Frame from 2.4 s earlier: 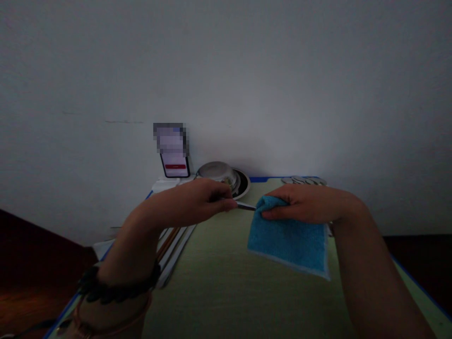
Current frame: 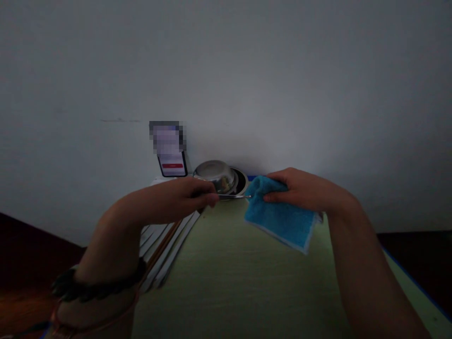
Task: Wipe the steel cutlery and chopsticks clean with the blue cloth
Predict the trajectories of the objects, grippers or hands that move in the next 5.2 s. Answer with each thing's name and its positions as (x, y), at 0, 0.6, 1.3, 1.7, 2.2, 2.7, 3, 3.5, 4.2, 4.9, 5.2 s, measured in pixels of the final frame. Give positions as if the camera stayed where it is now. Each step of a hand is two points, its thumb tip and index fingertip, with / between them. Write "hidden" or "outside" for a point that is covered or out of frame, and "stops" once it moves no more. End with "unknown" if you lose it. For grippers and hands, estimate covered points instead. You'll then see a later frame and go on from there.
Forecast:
blue cloth: (280, 216) (268, 199) (267, 214) (269, 221) (268, 205) (265, 216) (263, 224) (265, 245) stops
steel spoon: (239, 197) (238, 193) (252, 222) (249, 215) (251, 208) (253, 200) (254, 197) (263, 205) (286, 195) (317, 184) (311, 175)
left hand: (220, 200)/(215, 208) (238, 193)/(228, 206) (253, 224)/(255, 227) (246, 218)/(246, 221) (251, 229)/(251, 232) (246, 219)/(246, 224) (245, 221)/(247, 219) (252, 227)/(252, 217) (259, 235)/(257, 220) stops
right hand: (266, 200)/(261, 196) (260, 184)/(257, 184) (277, 198)/(273, 203) (269, 206)/(267, 198) (280, 193)/(283, 209) unknown

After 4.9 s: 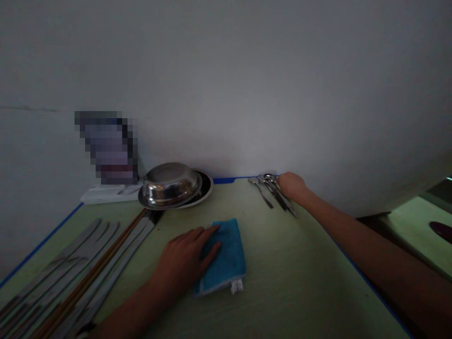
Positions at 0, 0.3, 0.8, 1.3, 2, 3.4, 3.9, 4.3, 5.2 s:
steel spoon: (280, 186) (275, 177) (273, 183) (274, 184) hidden hidden hidden hidden hidden
left hand: (218, 244)/(219, 228) (217, 244)/(219, 228) (217, 244)/(218, 228) (218, 244)/(219, 228) (217, 244)/(218, 227) (218, 244)/(219, 227) (218, 244)/(219, 227) (209, 240)/(209, 236) (121, 249)/(113, 254)
right hand: (278, 181)/(279, 184) (275, 175)/(276, 178) (271, 182)/(272, 182) (270, 185)/(271, 183) (269, 187)/(272, 186) (274, 199)/(276, 197) (270, 191)/(272, 188) (227, 209)/(227, 209) (209, 220)/(213, 223)

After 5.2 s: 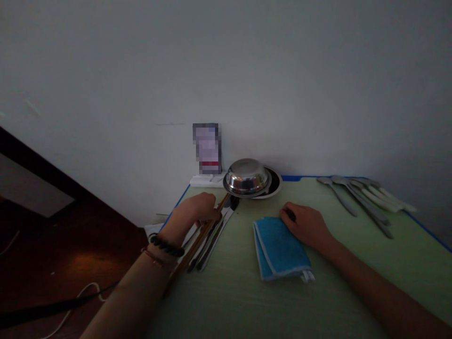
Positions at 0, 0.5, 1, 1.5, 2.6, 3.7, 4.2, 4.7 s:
blue cloth: (280, 248) (280, 248) (280, 248) (282, 225) (280, 211) (291, 216) (315, 209) (299, 208)
wooden chopstick: (201, 233) (198, 235) (180, 228) (246, 242) (286, 258) (304, 243) (317, 231) (303, 231)
left hand: (217, 218)/(211, 221) (216, 217)/(207, 222) (205, 206)/(199, 215) (269, 211)/(262, 220) (297, 236)/(296, 249) (310, 253)/(310, 263) (305, 242)/(300, 260) (303, 241)/(306, 247)
right hand: (282, 211)/(284, 216) (282, 211)/(284, 216) (282, 209)/(284, 215) (292, 250)/(287, 230) (332, 213)/(316, 219) (332, 212)/(324, 211) (349, 205)/(343, 204) (324, 200)/(322, 200)

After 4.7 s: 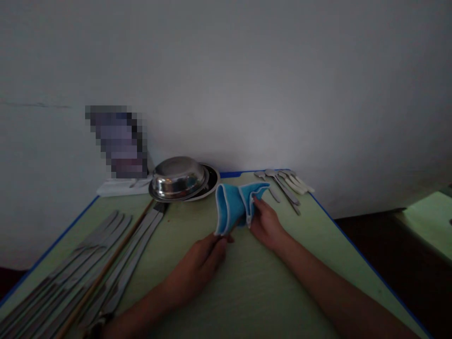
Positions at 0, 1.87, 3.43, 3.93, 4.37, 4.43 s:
blue cloth: (239, 204) hidden hidden (234, 197) (251, 196) (254, 196)
wooden chopstick: (233, 229) (230, 207) (242, 223) (240, 224) (243, 224) (244, 223)
left hand: (228, 241)/(233, 245) (224, 235)/(228, 242) (240, 285)/(246, 273) (236, 271)/(239, 277) (233, 275)/(242, 280) (230, 278)/(242, 283)

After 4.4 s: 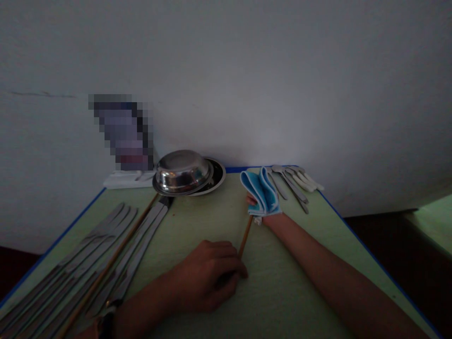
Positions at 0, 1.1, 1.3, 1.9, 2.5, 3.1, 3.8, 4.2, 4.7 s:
blue cloth: (261, 193) (249, 198) (241, 195) (249, 189) (253, 188) (241, 193) (228, 196) (226, 197) (242, 186)
wooden chopstick: (251, 220) (248, 229) (245, 217) (249, 216) (251, 214) (244, 199) (234, 193) (239, 188) (240, 220)
left hand: (236, 277)/(248, 282) (236, 289)/(245, 280) (235, 271)/(245, 261) (237, 279)/(237, 292) (241, 257)/(228, 247) (228, 233)/(213, 239) (224, 224)/(222, 235) (225, 225)/(221, 240) (236, 252)/(229, 258)
right hand: (266, 172)/(254, 185) (258, 176)/(251, 183) (245, 185)/(242, 183) (255, 178)/(249, 183) (258, 177)/(251, 183) (248, 181)/(242, 185) (230, 206)/(225, 193) (229, 206)/(223, 194) (244, 181)/(240, 183)

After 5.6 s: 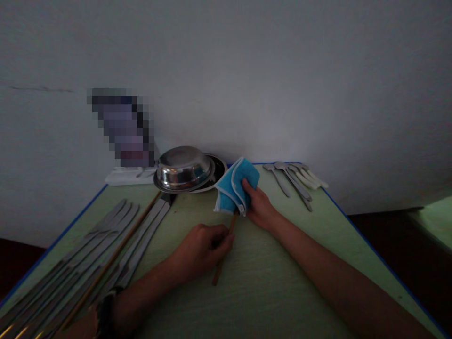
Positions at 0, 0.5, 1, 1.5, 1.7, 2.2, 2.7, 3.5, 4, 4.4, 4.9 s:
blue cloth: (236, 186) (242, 183) (236, 187) (240, 184) (240, 185) (239, 187) (237, 185) (234, 188) (233, 187) (227, 193) (230, 194)
wooden chopstick: (232, 224) (233, 234) (231, 219) (233, 220) (234, 224) (232, 222) (228, 220) (224, 243) (221, 229) (222, 208) (227, 213)
left hand: (232, 239)/(223, 253) (236, 252)/(218, 263) (231, 231)/(230, 248) (231, 235)/(220, 254) (232, 241)/(220, 256) (229, 238)/(223, 251) (226, 230)/(231, 220) (232, 242)/(235, 240) (228, 230)/(228, 223) (224, 215)/(220, 218) (223, 214)/(219, 208)
right hand: (242, 180)/(236, 182) (247, 178)/(241, 177) (241, 181)/(235, 183) (247, 179)/(238, 179) (246, 179)/(237, 180) (246, 180)/(237, 182) (244, 182)/(238, 179) (242, 181)/(235, 181) (239, 182)/(235, 180) (232, 196)/(228, 184) (238, 201)/(234, 189)

